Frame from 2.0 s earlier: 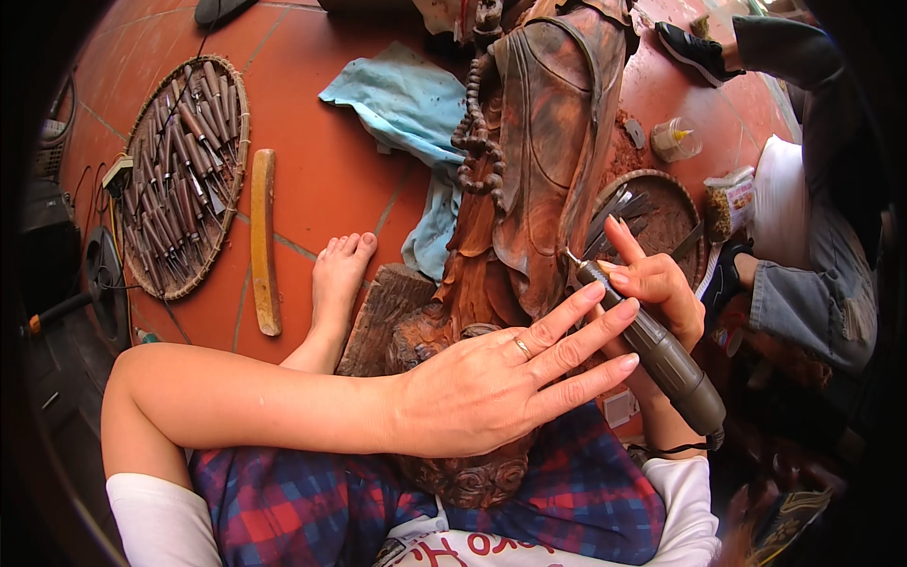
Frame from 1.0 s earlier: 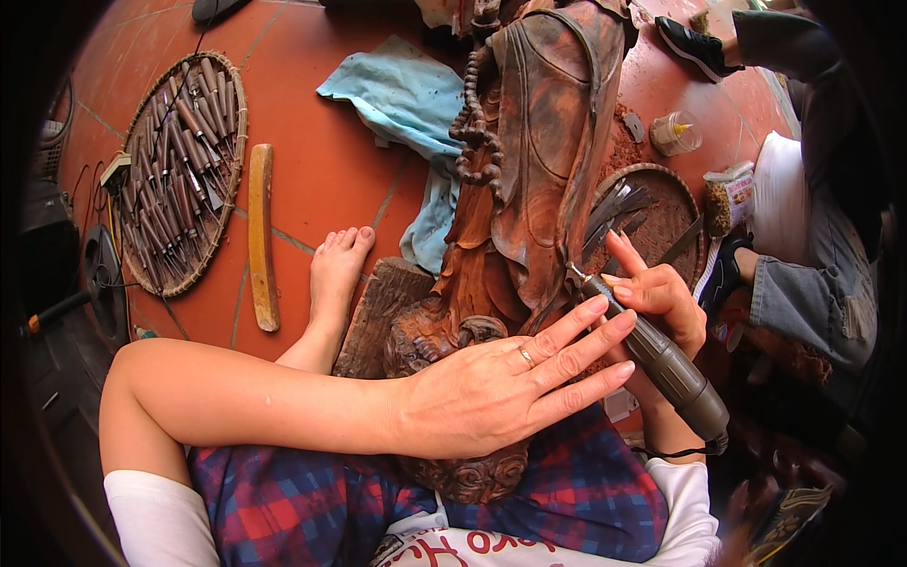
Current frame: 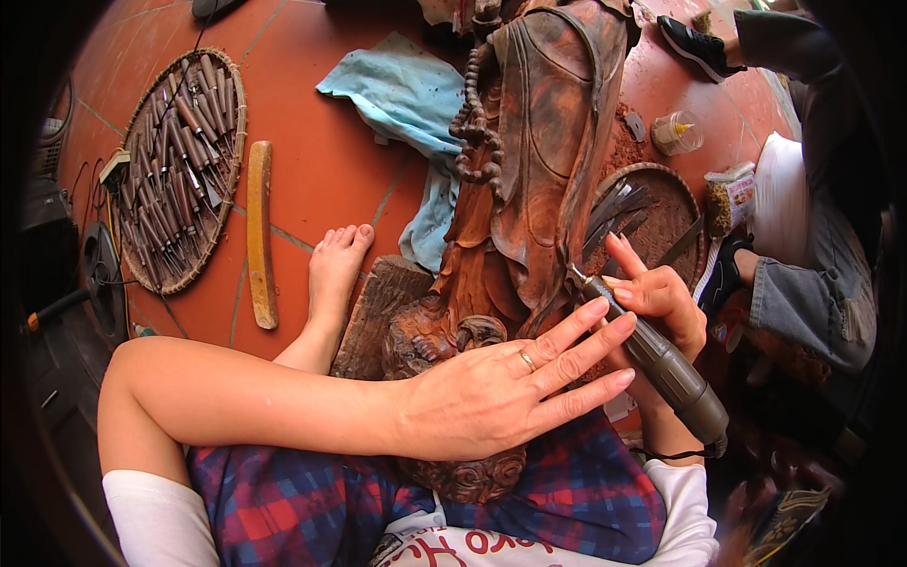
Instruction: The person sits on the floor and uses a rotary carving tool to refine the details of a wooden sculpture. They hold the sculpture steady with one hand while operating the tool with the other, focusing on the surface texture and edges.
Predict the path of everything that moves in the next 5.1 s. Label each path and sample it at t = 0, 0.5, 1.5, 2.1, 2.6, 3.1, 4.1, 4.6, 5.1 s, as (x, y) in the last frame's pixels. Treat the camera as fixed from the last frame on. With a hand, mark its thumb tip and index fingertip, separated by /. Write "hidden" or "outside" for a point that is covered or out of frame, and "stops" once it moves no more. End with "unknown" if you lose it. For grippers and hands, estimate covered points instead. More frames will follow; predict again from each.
dark gray rotary carving tool: (662, 361) (666, 350) (677, 344) (690, 281) (684, 276) (681, 279) (683, 278) (683, 276) (678, 270)
left hand: (550, 403)/(620, 373) (551, 399)/(624, 369) (561, 399)/(630, 369) (571, 403)/(661, 377) (570, 400)/(656, 355) (579, 396)/(657, 351) (578, 399)/(655, 354) (581, 397)/(657, 354) (580, 390)/(657, 345)
right hand: (598, 322)/(619, 298) (599, 314)/(621, 291) (604, 310)/(630, 292) (614, 273)/(646, 259) (605, 265)/(641, 249) (600, 268)/(630, 251) (606, 278)/(639, 266) (610, 280)/(637, 267) (607, 267)/(628, 249)

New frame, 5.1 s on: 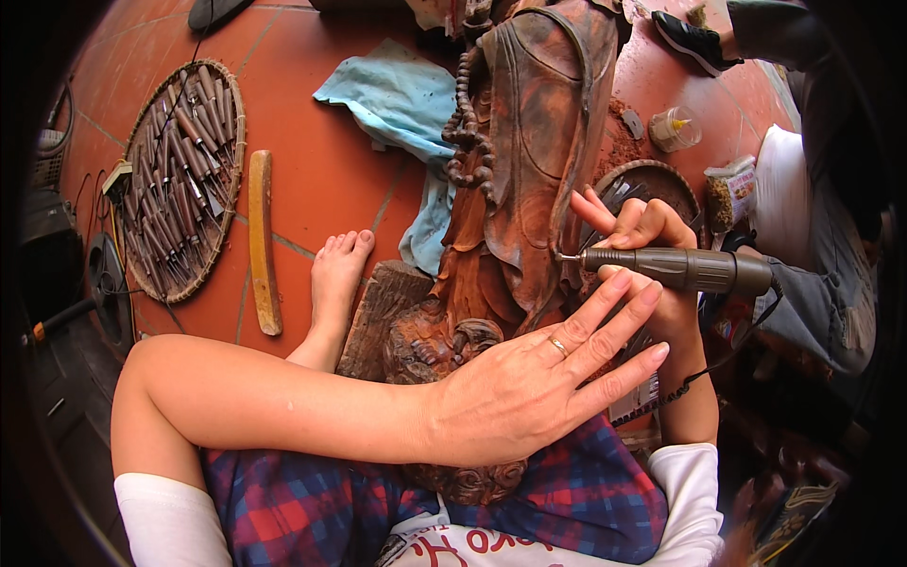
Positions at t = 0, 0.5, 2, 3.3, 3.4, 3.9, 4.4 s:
right hand: (602, 267)/(624, 248) (613, 274)/(645, 262) (600, 263)/(634, 248) (605, 268)/(637, 255) (606, 272)/(640, 257) (610, 283)/(635, 264) (607, 267)/(630, 253)

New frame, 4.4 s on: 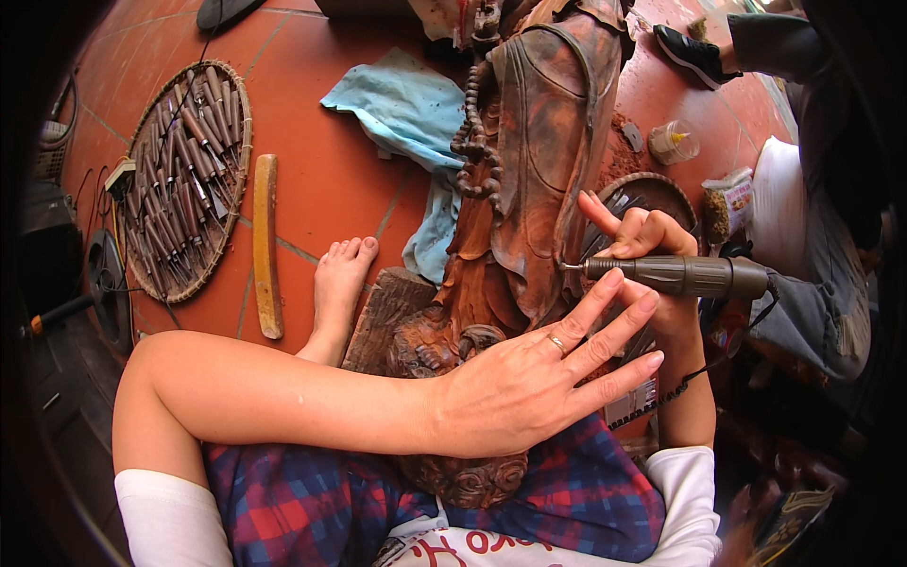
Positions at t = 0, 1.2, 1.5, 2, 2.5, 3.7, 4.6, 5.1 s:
dark gray rotary carving tool: (673, 275) (676, 274) (677, 264) (695, 285) (681, 294) (680, 278) (692, 314) (653, 382)
left hand: (574, 391)/(653, 353) (571, 389)/(654, 356) (581, 380)/(656, 340) (576, 400)/(666, 375) (563, 427)/(650, 383) (581, 410)/(649, 356) (561, 447)/(652, 422) (548, 450)/(624, 413)
right hand: (606, 276)/(628, 262) (603, 265)/(632, 259) (605, 246)/(631, 243) (619, 248)/(651, 245) (595, 267)/(623, 264) (598, 244)/(630, 242) (614, 304)/(644, 297) (587, 339)/(608, 332)

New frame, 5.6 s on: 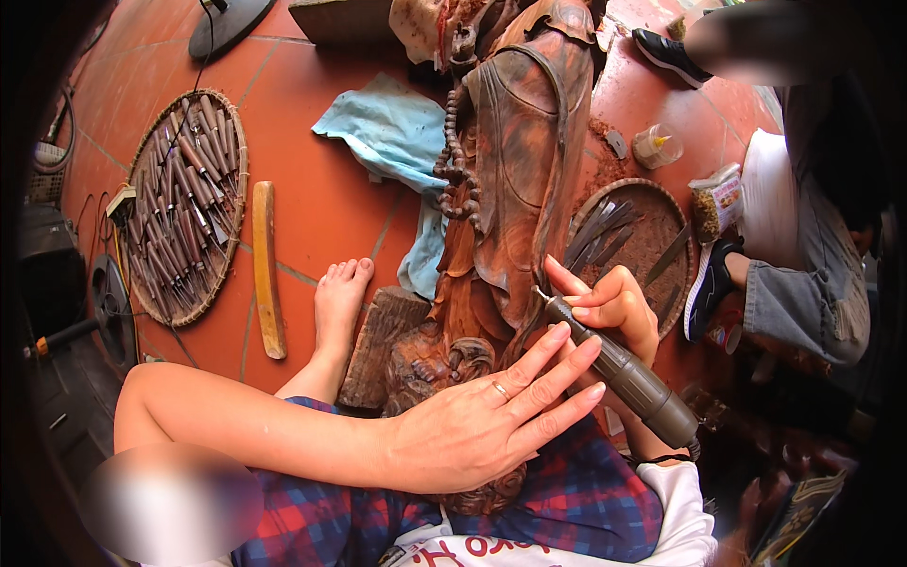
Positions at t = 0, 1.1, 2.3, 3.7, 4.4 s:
left hand: (522, 449)/(594, 387) (532, 433)/(600, 387) stops

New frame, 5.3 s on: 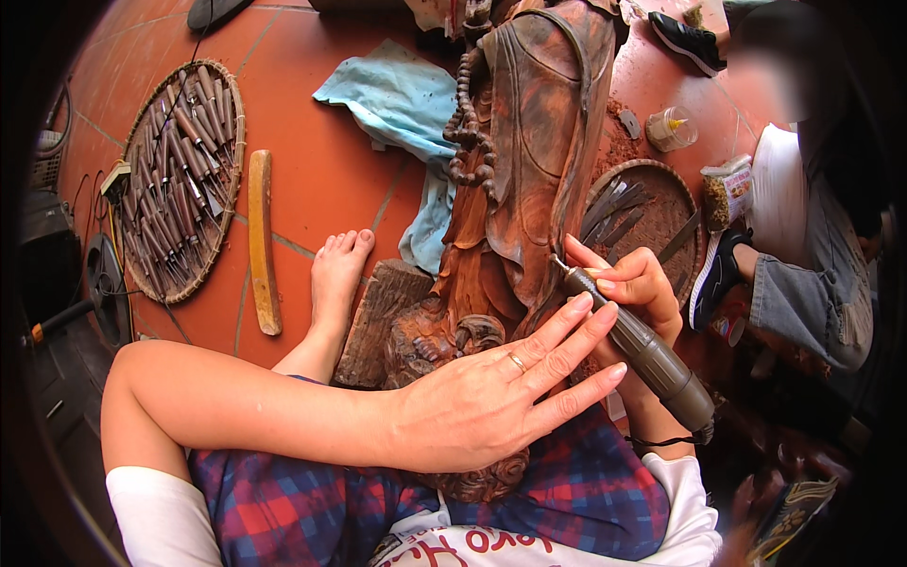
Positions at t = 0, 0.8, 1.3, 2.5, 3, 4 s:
dark gray rotary carving tool: (641, 349) (627, 353) (627, 366) (623, 377) (629, 373) (621, 390)
left hand: (540, 417)/(616, 369) (538, 423)/(613, 369) (527, 431)/(604, 380) (523, 433)/(595, 393) (530, 425)/(604, 384) (507, 454)/(586, 412)
right hand: (576, 313)/(599, 289) (567, 309)/(590, 292) (562, 331)/(589, 310) (561, 341)/(589, 321) (566, 337)/(595, 317) (553, 360)/(576, 343)

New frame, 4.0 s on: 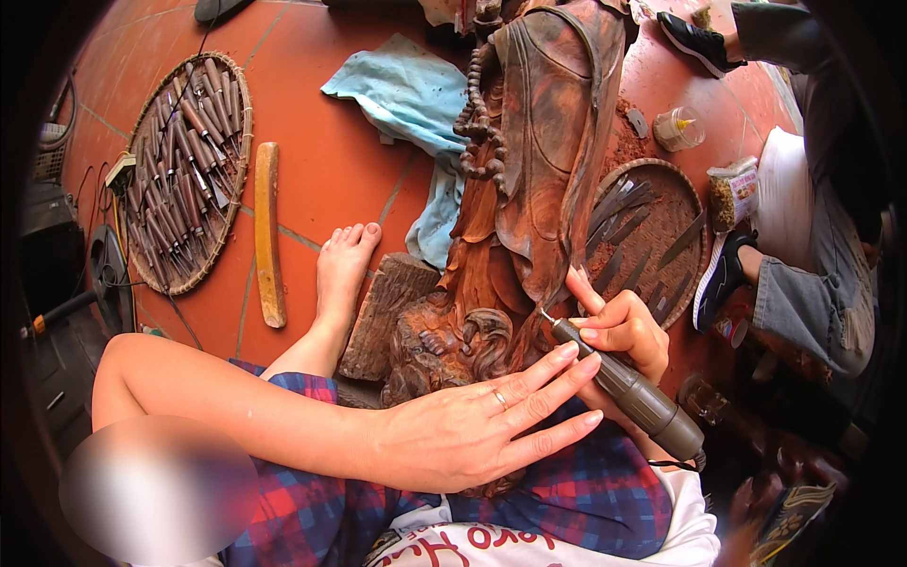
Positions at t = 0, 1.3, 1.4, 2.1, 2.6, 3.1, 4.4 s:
dark gray rotary carving tool: (626, 387) (641, 373) (645, 368) (619, 389) (631, 368) (619, 383) (629, 369)
left hand: (512, 450)/(591, 408) (532, 431)/(610, 395) (536, 426)/(614, 391) (510, 445)/(581, 414) (522, 433)/(594, 387) (509, 444)/(583, 397) (517, 432)/(593, 390)
right hand: (560, 356)/(583, 339) (575, 339)/(599, 323) (577, 333)/(604, 317) (551, 357)/(579, 342) (562, 325)/(591, 314) (552, 340)/(576, 321) (561, 329)/(589, 317)

